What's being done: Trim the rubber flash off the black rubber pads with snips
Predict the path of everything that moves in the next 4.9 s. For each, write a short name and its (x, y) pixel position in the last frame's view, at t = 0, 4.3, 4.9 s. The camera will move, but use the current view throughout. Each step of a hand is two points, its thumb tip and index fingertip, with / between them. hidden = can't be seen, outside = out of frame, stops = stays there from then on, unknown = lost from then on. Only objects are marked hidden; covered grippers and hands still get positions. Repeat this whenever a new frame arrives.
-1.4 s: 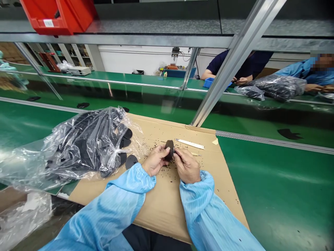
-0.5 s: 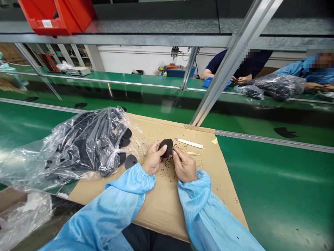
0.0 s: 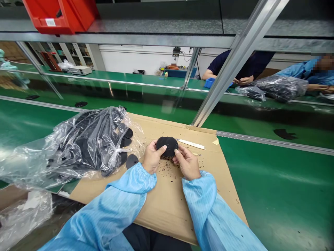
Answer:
black rubber pad: (167, 146) (145, 118) (145, 118)
left hand: (167, 146)/(162, 140) (184, 165)/(184, 158) (184, 167)/(184, 159)
right hand: (175, 150)/(174, 145) (171, 163)/(167, 166) (169, 163)/(166, 167)

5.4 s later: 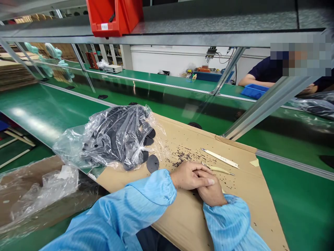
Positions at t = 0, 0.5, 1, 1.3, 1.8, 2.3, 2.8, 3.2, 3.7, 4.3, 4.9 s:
left hand: (215, 185)/(214, 175) (214, 184)/(214, 175) (217, 185)/(215, 175) (217, 183)/(214, 175) (214, 178)/(213, 175) (214, 179)/(214, 174) (212, 177)/(213, 174) (211, 175)/(213, 174) (213, 179)/(213, 174) (211, 176)/(213, 174) (214, 181)/(213, 174)

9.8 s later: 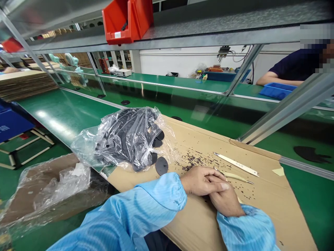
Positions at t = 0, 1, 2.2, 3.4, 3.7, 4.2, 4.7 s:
curved black rubber pad: (309, 154) (309, 154) (309, 154) (301, 147) (311, 151) outside (244, 170)
left hand: (229, 189)/(228, 181) (229, 189)/(228, 181) (229, 188)/(229, 182) (218, 181)/(220, 183) (219, 181)/(220, 184) (219, 176)/(213, 168) (208, 160)/(204, 158)
right hand: (206, 180)/(200, 182) (206, 180)/(201, 183) (204, 180)/(199, 184) (285, 154)/(285, 151) (298, 159)/(297, 156) (302, 179)/(316, 190) (228, 178)/(231, 171)

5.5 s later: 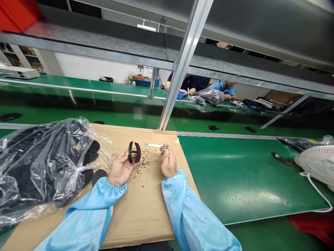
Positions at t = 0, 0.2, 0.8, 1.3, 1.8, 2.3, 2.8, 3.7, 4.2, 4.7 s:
curved black rubber pad: (134, 152) (133, 153) (139, 162) (140, 162) (133, 157) (133, 157) (133, 157) (134, 153) (133, 159) (135, 164)
yellow-handled snips: (165, 150) (164, 152) (162, 157) (157, 161) (153, 160) (150, 160) (151, 161) (152, 161) (149, 164) (143, 167)
left hand: (130, 154)/(130, 151) (128, 154)/(130, 151) (138, 155)/(137, 152) (142, 157)/(143, 157) (138, 154)/(135, 153) (139, 154)/(136, 152) (139, 155)/(136, 154) (137, 153)/(134, 151) (134, 151)/(134, 152) (138, 154)/(139, 154)

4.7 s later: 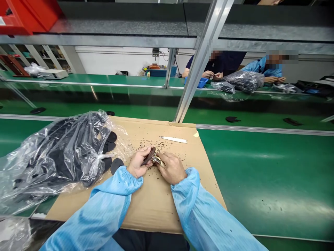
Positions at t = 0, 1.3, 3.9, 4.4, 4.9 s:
curved black rubber pad: (149, 156) (150, 145) hidden hidden (153, 149)
flat black oval pad: (117, 166) (117, 166) hidden hidden (144, 147)
left hand: (153, 147)/(154, 147) (150, 143)/(146, 143) unknown
right hand: (159, 162)/(155, 156) (159, 158)/(160, 151) unknown

